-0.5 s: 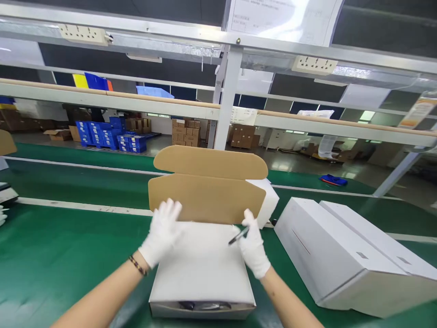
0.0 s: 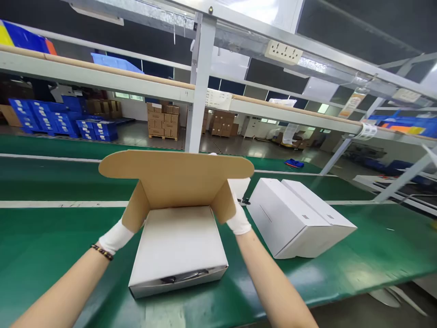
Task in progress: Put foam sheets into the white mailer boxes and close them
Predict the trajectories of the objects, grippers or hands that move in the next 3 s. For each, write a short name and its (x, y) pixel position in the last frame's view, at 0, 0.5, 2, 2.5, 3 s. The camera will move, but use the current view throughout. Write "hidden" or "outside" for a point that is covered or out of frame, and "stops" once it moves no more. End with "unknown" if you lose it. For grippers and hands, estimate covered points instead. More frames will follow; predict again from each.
white mailer box: (186, 245) (188, 253) (185, 241) (185, 241) (186, 233)
black marker pen: (223, 220) (232, 224) (233, 259) (226, 257) (218, 254)

